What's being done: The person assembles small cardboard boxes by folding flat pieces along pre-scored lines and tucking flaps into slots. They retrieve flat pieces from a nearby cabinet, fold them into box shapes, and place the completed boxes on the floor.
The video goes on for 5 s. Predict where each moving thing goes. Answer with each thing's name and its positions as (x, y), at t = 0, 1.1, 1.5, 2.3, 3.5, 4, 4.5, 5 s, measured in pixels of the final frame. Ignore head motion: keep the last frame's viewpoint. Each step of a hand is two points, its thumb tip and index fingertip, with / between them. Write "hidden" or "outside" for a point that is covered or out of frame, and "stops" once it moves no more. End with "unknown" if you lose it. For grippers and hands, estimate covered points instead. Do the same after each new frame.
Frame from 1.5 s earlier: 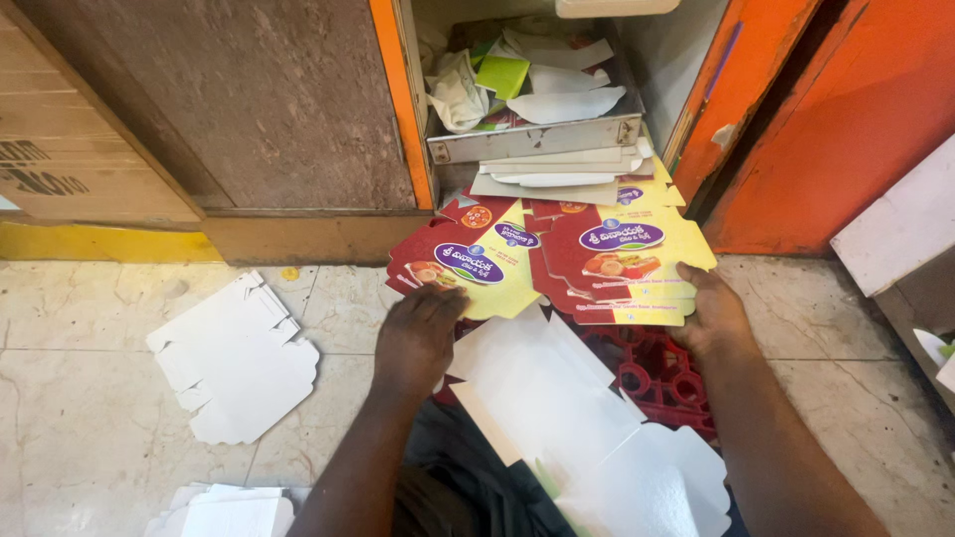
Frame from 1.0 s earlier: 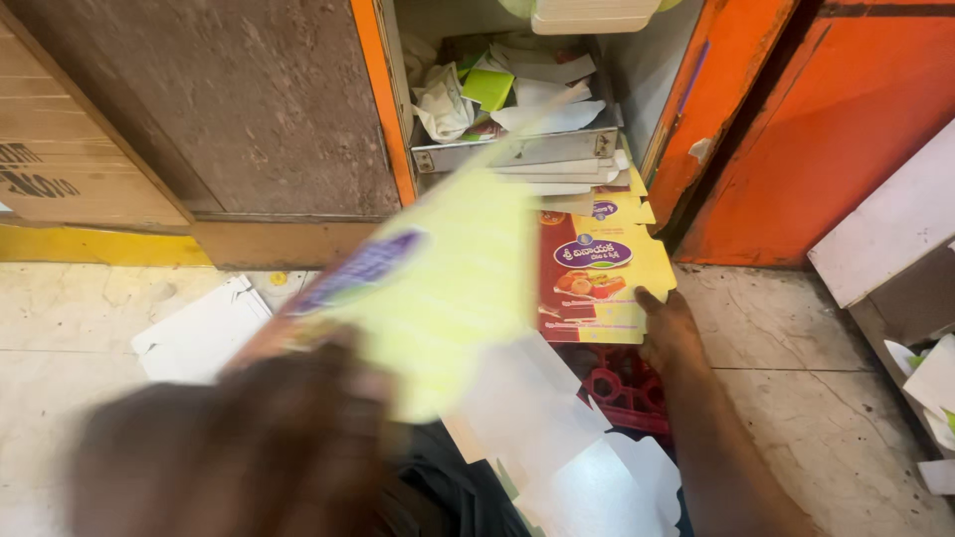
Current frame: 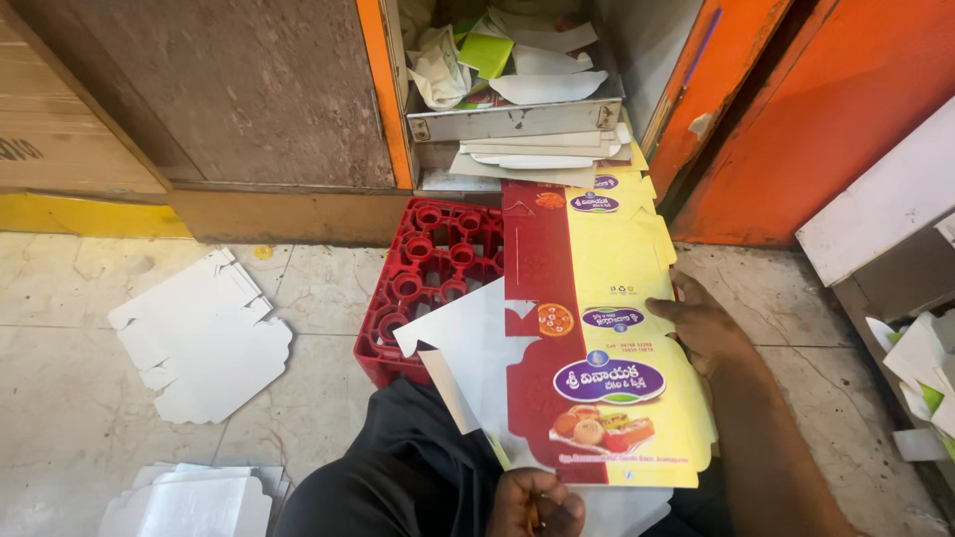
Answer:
red and yellow printed flat box blank: (600, 340) (590, 290) (586, 276) (542, 317) (523, 443) (555, 317) (522, 298) (504, 283)
stack of red and yellow printed box blanks: (589, 201) (589, 201) (586, 184) (577, 325) (579, 378) (593, 294) (543, 263) (527, 240)
metal tray of paper scraps: (515, 87) (497, 75) (498, 45) (500, 47) (434, 94) stops
bundle of white cardboard sheets: (537, 157) (520, 133) (532, 82) (544, 71) (554, 148) stops
left hand: (578, 500)/(550, 482) (544, 248)/(539, 231) (526, 216)/(530, 208) (448, 299)/(460, 275) (462, 389)/(428, 334) (429, 264)/(410, 226) (410, 260)/(399, 211) (235, 219)/(278, 183)
right hand: (645, 302)/(640, 278) (592, 113)/(590, 116) (611, 31)/(602, 30) (609, 25)/(604, 23) (578, 258)/(596, 260) (631, 181)/(615, 141) (666, 160)/(644, 146) (604, 243)/(585, 209)

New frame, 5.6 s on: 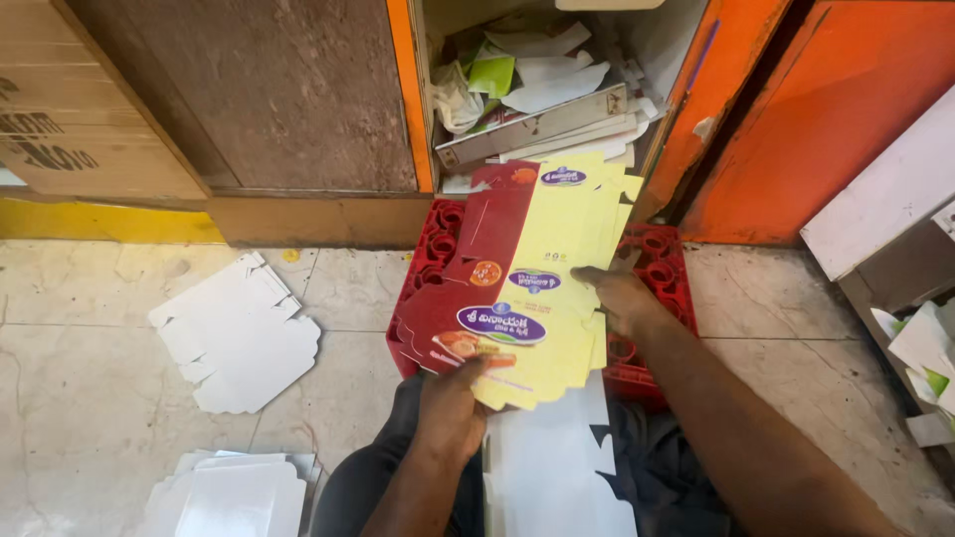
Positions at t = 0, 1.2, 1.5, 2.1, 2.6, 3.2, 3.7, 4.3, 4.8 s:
red and yellow printed flat box blank: (522, 279) (526, 244) (512, 165) (528, 160) (532, 189) hidden hidden hidden hidden
stack of red and yellow printed box blanks: (537, 283) (526, 244) (515, 168) (531, 162) (537, 191) hidden hidden hidden hidden
box blank with white inside and red-yellow outside: (549, 470) (549, 470) (549, 470) (549, 470) (549, 470) (549, 470) (549, 470) (549, 470) (535, 371)
metal tray of paper scraps: (530, 98) (483, 49) (500, 58) (519, 92) (515, 107) (511, 103) (519, 114) (519, 141) (519, 141)
bundle of white cardboard sheets: (575, 140) (544, 56) (561, 69) (559, 123) (564, 149) (535, 149) (558, 160) (547, 166) (547, 166)
left hand: (484, 348)/(480, 321) (436, 288)/(450, 272) (499, 206)/(504, 196) (549, 161)/(549, 160) (546, 191)/(550, 182) (533, 146)/(540, 148) (478, 230)/(471, 231) (495, 270)/(482, 265) (461, 286)/(457, 280)
right hand: (572, 266)/(566, 259) (577, 25)/(569, 18) (582, 49)/(577, 46) (571, 109)/(570, 105) (583, 143)/(577, 157) (558, 136)/(570, 95) (517, 180)/(501, 140) (579, 256)/(595, 221) (640, 326)/(651, 310)

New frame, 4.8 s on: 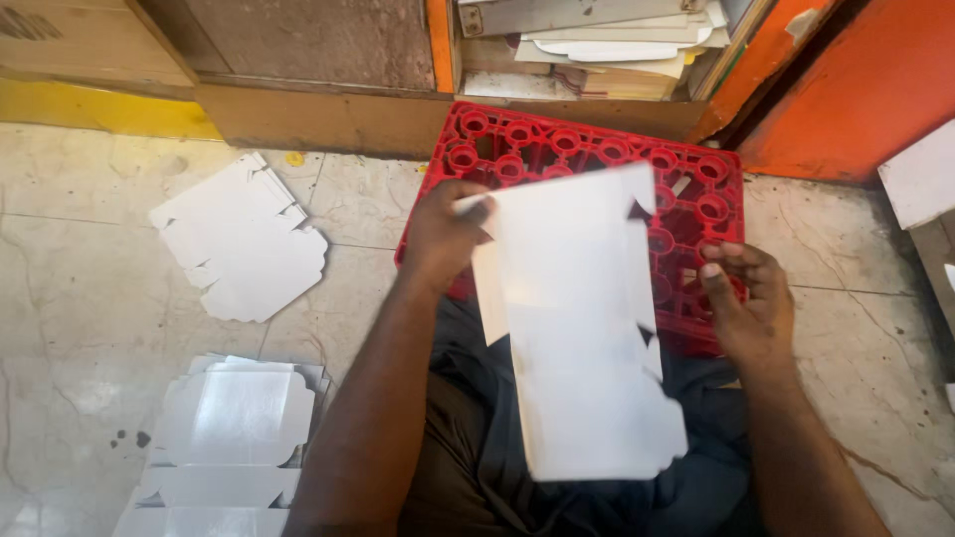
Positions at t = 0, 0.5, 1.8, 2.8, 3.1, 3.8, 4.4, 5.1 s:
box blank with white inside and red-yellow outside: (582, 325) (590, 182) (640, 208) (638, 207) (643, 199) (634, 204) (631, 210) (685, 161)
left hand: (489, 206)/(483, 198) (519, 258)/(498, 223) (546, 256)/(526, 244) (531, 307)/(509, 249) (549, 211)/(528, 170) (541, 185)/(530, 160) (540, 201)/(530, 177) (612, 201)/(592, 141)
right hand: (709, 269)/(726, 250) (580, 268)/(594, 209) (591, 261)/(599, 255) (593, 258)/(603, 253) (586, 263)/(595, 247) (580, 272)/(585, 244) (736, 217)/(741, 225) (718, 166)/(829, 95)

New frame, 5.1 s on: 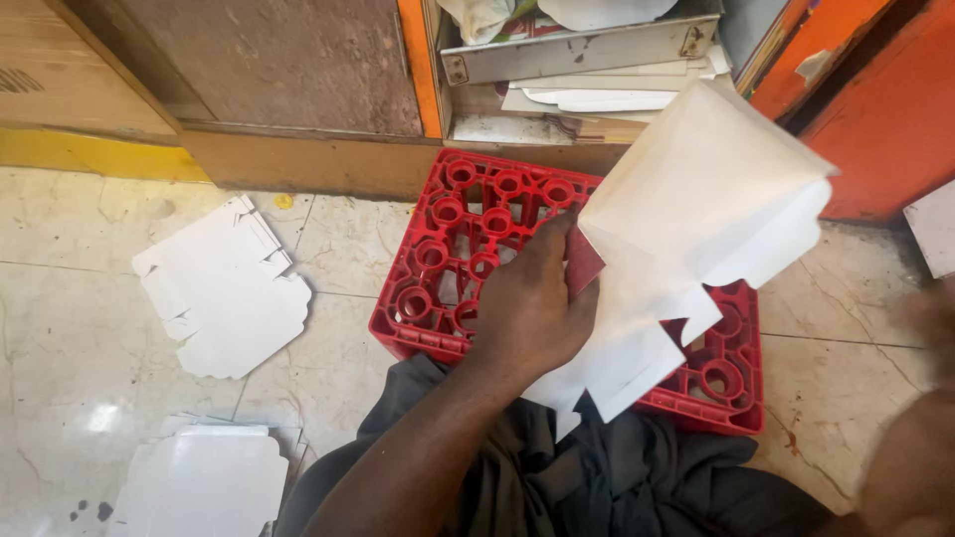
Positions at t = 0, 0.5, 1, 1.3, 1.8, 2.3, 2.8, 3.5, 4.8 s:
box blank with white inside and red-yellow outside: (671, 254) (656, 269) (685, 295) (674, 321) (656, 244) (656, 269) (662, 265) (621, 253) (598, 245)
left hand: (596, 271)/(573, 206) (629, 305)/(622, 254) (630, 348)/(606, 287) (615, 400)/(593, 321) (609, 321)/(599, 280) (641, 336)/(612, 245) (633, 315)/(646, 299) (635, 301)/(637, 301) (568, 238)/(527, 193)
right hand: (710, 254)/(835, 185) (636, 271)/(668, 231) (773, 231)/(764, 255) (738, 238)/(746, 258) (653, 258)/(700, 205) (746, 243)/(735, 257) (748, 225)/(762, 229) (691, 263)/(683, 235) (685, 276)/(691, 245)

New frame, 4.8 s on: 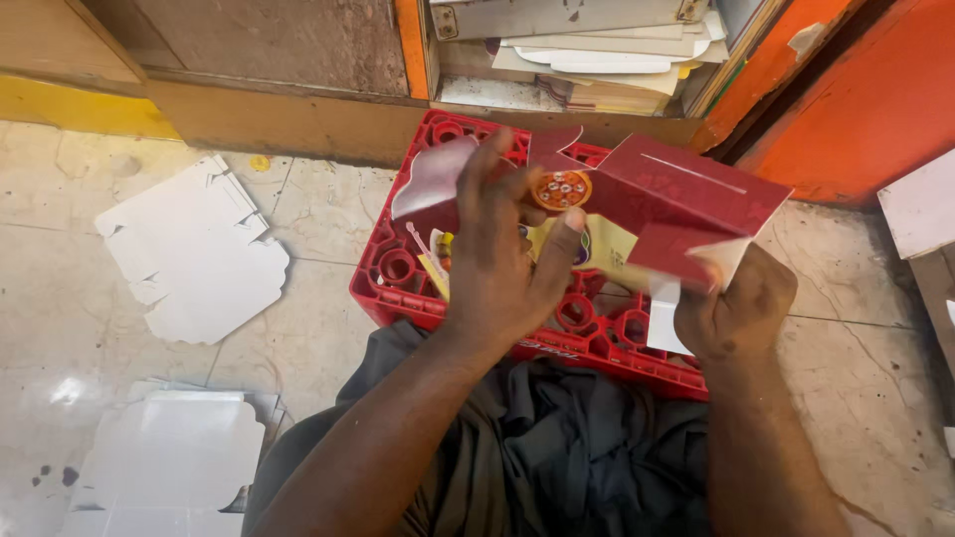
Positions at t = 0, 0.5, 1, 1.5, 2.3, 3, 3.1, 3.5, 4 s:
box blank with white inside and red-yellow outside: (604, 224) (609, 216) (582, 187) (573, 149) (566, 213) (575, 206) (574, 204) (568, 205) (559, 204)
left hand: (575, 214)/(534, 166) (525, 187)/(490, 129) (549, 234)/(542, 219) (511, 229)/(513, 211) (493, 248)/(481, 234) (508, 271)/(516, 255) (511, 265)/(516, 253) (531, 230)/(524, 221) (537, 240)/(533, 213)
right hand: (692, 258)/(697, 228) (654, 287)/(657, 221) (719, 229)/(712, 224) (724, 249)/(703, 233) (656, 314)/(663, 281) (608, 265)/(610, 267) (602, 267)/(602, 274) (610, 264)/(595, 258) (606, 262)/(593, 254)

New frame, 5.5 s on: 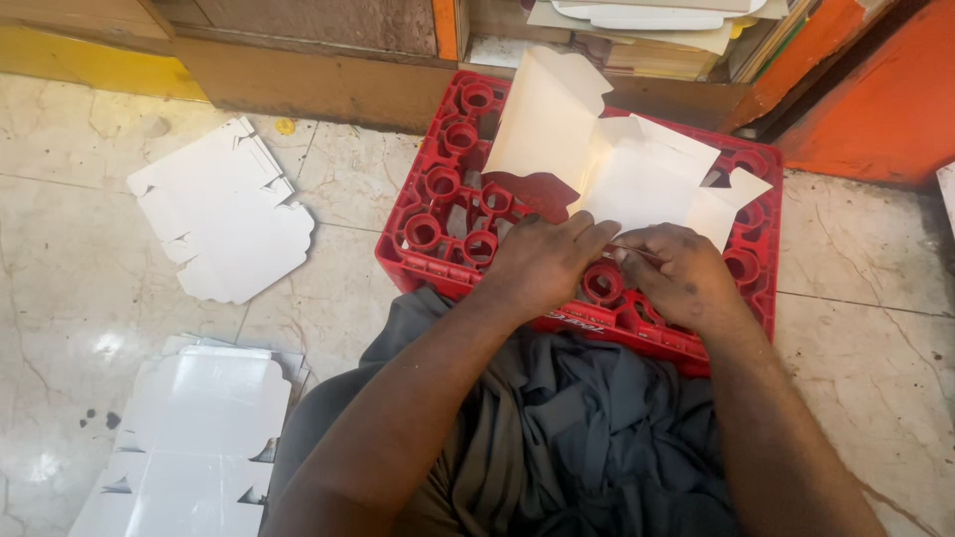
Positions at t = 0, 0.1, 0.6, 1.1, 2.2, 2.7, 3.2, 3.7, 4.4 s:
box blank with white inside and red-yellow outside: (604, 172) (603, 174) (607, 188) (610, 236) (580, 273) (571, 274) (561, 277) (564, 294) (564, 295)
left hand: (590, 258)/(612, 223) (594, 262)/(612, 215) (557, 187)/(521, 153) (582, 277)/(548, 252) (579, 223)/(573, 163) (564, 219)/(556, 207) (548, 187)/(538, 175) (586, 224)/(590, 220) (573, 203)/(575, 203)
right hand: (623, 257)/(616, 250) (628, 261)/(621, 252) (675, 223)/(694, 190) (659, 238)/(670, 208) (642, 215)/(655, 203) (642, 227)/(659, 211) (645, 231)/(651, 212) (649, 236)/(645, 234) (643, 241)/(627, 234)

